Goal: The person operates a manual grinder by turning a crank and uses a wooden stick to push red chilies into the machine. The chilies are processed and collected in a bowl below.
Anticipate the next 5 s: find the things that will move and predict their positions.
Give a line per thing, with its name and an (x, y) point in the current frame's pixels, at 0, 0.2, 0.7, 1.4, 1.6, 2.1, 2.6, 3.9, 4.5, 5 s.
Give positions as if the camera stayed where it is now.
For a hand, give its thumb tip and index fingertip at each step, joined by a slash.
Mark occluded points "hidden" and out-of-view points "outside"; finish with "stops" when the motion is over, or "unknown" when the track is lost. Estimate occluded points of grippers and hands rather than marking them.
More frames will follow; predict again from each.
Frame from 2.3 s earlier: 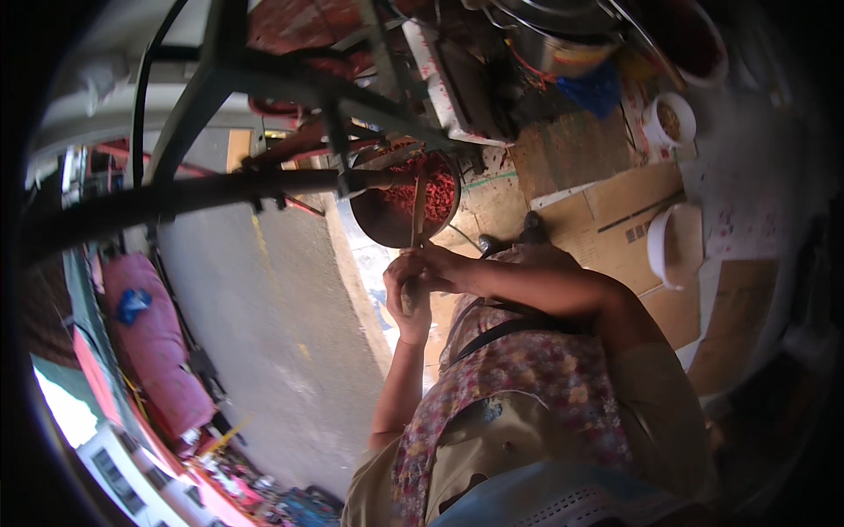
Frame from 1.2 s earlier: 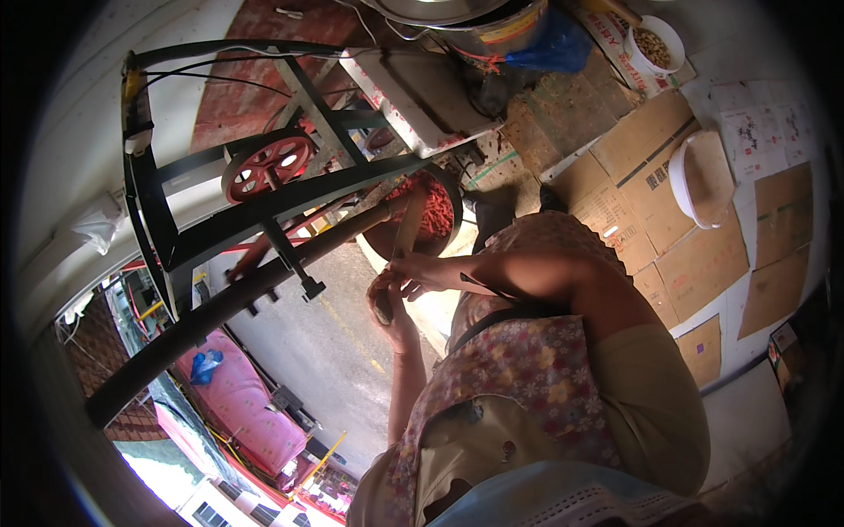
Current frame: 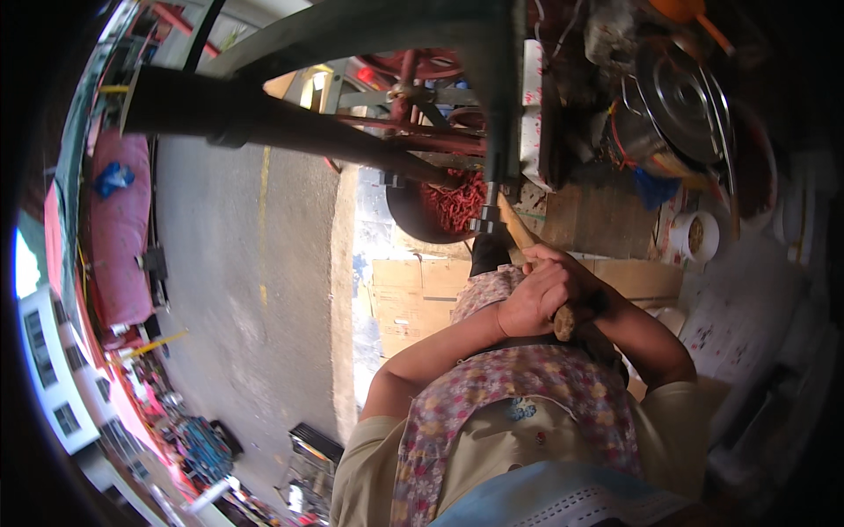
long wooden stick: (526, 242) (496, 234) (474, 232) (474, 243) (478, 244) (459, 238) (463, 239) (410, 256) (400, 278) (419, 267)
left hand: (570, 312)/(570, 293) (549, 295)/(540, 283) (518, 282)/(512, 267) (514, 291)/(511, 277) (510, 311)/(505, 300) (485, 295)/(474, 284) (484, 303)/(471, 287) (434, 315)/(422, 311) (404, 314)/(395, 325) (442, 306)/(431, 301)
right hand: (532, 276)/(521, 264) (506, 263)/(504, 259) (488, 244)/(490, 252) (491, 249)/(487, 255) (496, 258)/(494, 269) (468, 230)/(475, 249) (475, 224)/(478, 250) (420, 248)/(426, 258) (405, 269)/(406, 278) (426, 266)/(431, 277)

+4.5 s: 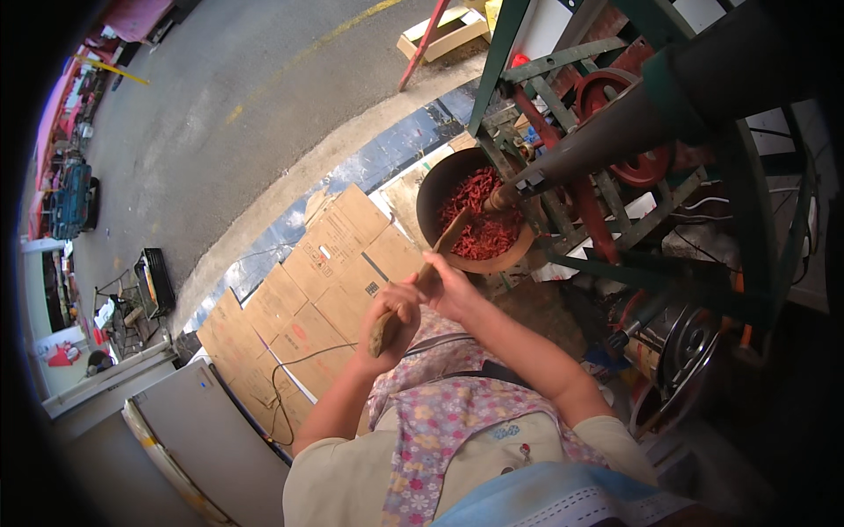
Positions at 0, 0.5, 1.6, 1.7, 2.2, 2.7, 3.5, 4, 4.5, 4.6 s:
long wooden stick: (433, 261) (457, 269) (449, 270) (435, 270) (452, 262) (454, 264) (455, 273) (480, 285) (500, 276) (489, 279)
left hand: (421, 303)/(409, 308) (454, 323)/(455, 315) (437, 342)/(436, 342) (432, 346)/(433, 348) (447, 309)/(450, 307) (450, 317)/(450, 308) (456, 321)/(441, 312) (461, 353)/(463, 351) (489, 345)/(496, 323) (478, 350)/(485, 331)
right hand: (431, 251)/(421, 257) (453, 269)/(447, 280) (446, 261)/(432, 275) (427, 257)/(419, 273) (450, 249)/(437, 258) (452, 261)/(442, 273) (443, 253)/(418, 274) (471, 275)/(463, 287) (498, 261)/(487, 273) (491, 265)/(478, 276)

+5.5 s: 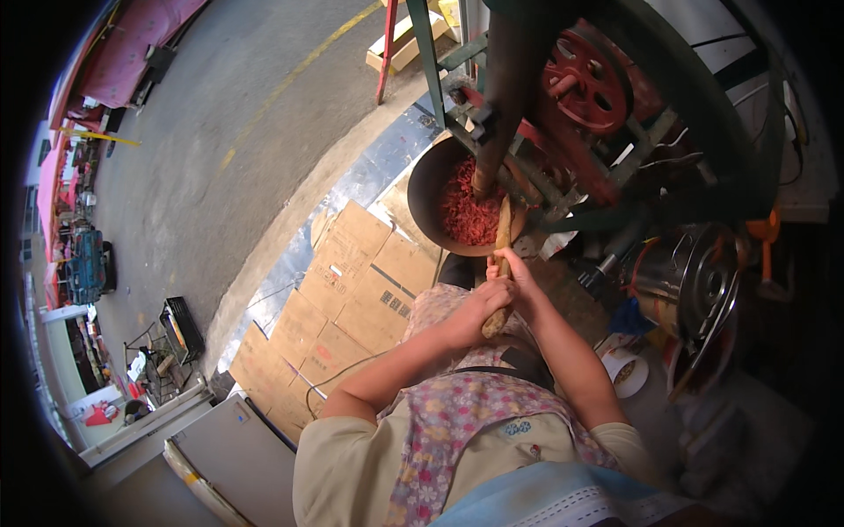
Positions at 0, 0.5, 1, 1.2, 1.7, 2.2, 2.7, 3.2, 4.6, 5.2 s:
long wooden stick: (502, 257) (501, 288) (402, 233) (372, 207) (365, 166) (349, 157) (345, 146) (346, 147) (340, 144) (349, 140)
left hand: (511, 334)/(516, 309) (490, 370)/(495, 361) (363, 299)/(374, 283) (314, 274)/(322, 261) (322, 206)/(320, 197) (294, 179)/(292, 172) (290, 148)/(290, 143) (291, 148)/(291, 142) (283, 162)/(283, 151) (295, 158)/(293, 149)
right hand: (494, 252)/(490, 262) (508, 272)/(489, 286) (423, 230)/(408, 239) (394, 214)/(379, 224) (390, 169)/(377, 181) (377, 173)/(362, 184) (383, 159)/(371, 173) (383, 160)/(369, 175) (372, 155)/(357, 167) (383, 151)/(367, 159)

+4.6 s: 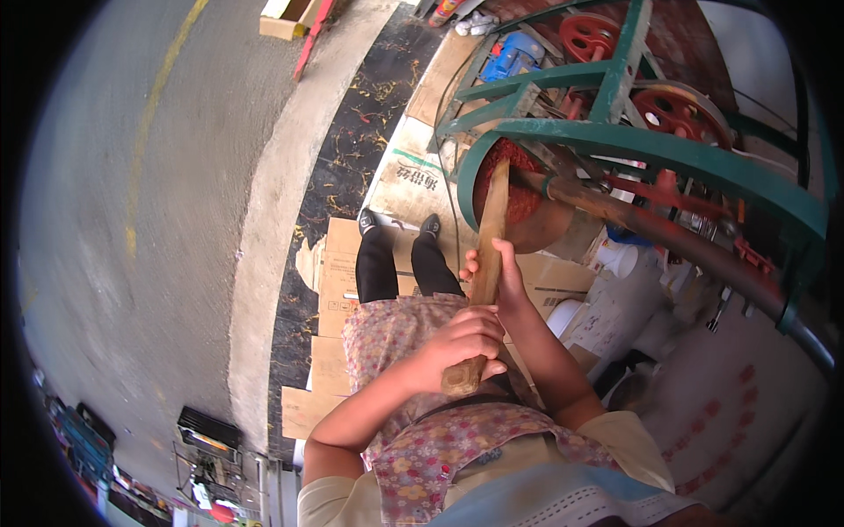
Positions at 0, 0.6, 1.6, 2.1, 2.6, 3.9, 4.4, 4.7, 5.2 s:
long wooden stick: (488, 257) (512, 255) (517, 245) (527, 281) (532, 255) (537, 293) (515, 279) (501, 273) (515, 265)
left hand: (506, 361)/(496, 351) (528, 351)/(520, 344) (538, 329)/(530, 326) (540, 388)/(534, 380) (545, 344)/(553, 335) (542, 390)/(552, 381) (524, 386)/(526, 375) (516, 366)/(513, 353) (505, 366)/(532, 331)
right hand: (496, 234)/(475, 252) (512, 227)/(489, 240) (503, 217)/(486, 223) (498, 261)/(475, 256) (511, 237)/(488, 236) (499, 271)/(488, 268) (501, 255)/(486, 271) (499, 249)/(487, 266) (522, 268)/(515, 284)

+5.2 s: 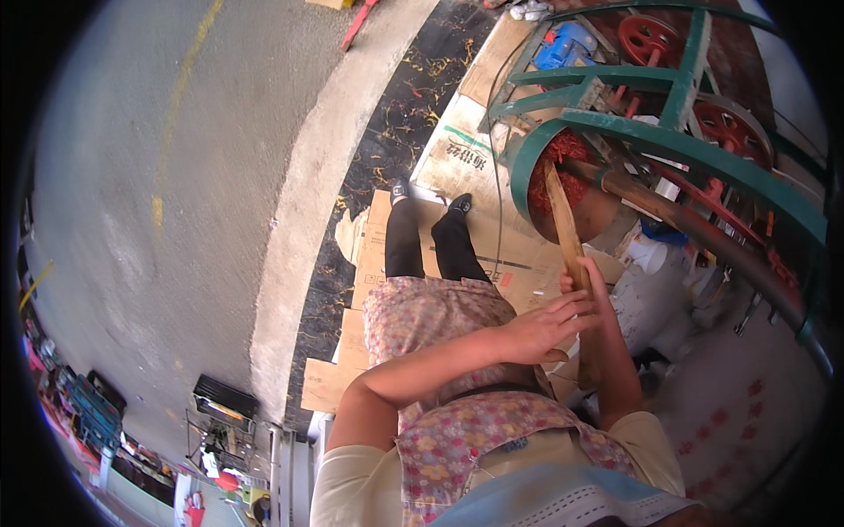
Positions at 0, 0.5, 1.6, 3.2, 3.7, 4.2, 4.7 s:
long wooden stick: (571, 253) (575, 260) (580, 240) (574, 237) stops
left hand: (566, 352)/(597, 319) (509, 248)/(509, 235) (538, 191)/(527, 171) (543, 191)/(524, 159) (535, 202)/(517, 172) (536, 194)/(519, 162) (536, 199)/(523, 165)
right hand: (578, 257)/(570, 272) (583, 288)/(574, 295) (598, 277)/(592, 291) (592, 276)/(586, 293) (593, 284)/(587, 297) (591, 284)/(584, 297) (585, 285)/(581, 296)

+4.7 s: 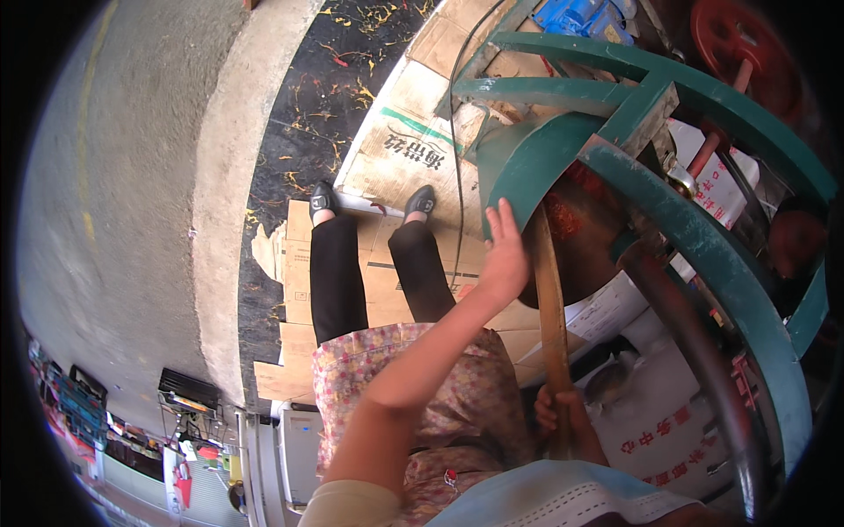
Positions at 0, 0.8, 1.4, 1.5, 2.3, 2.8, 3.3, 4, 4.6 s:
long wooden stick: (553, 314) (551, 314) (547, 321) (550, 323) (570, 329) (564, 327) (550, 326) (551, 330) (558, 350)
left hand: (509, 260)/(494, 202) (503, 258)/(478, 206) (500, 254)/(477, 203) (499, 251)/(474, 200) (489, 248)/(473, 210) (490, 244)/(470, 207) (497, 246)/(477, 209) (497, 253)/(489, 231) (443, 256)/(422, 219)
right hand: (556, 397)/(547, 406) (557, 390)/(548, 380) (555, 393)/(545, 388) (554, 417)/(547, 389) (558, 458)/(568, 412) (552, 450)/(559, 409) (544, 451)/(542, 419) (537, 450)/(529, 435) (549, 437)/(541, 429)

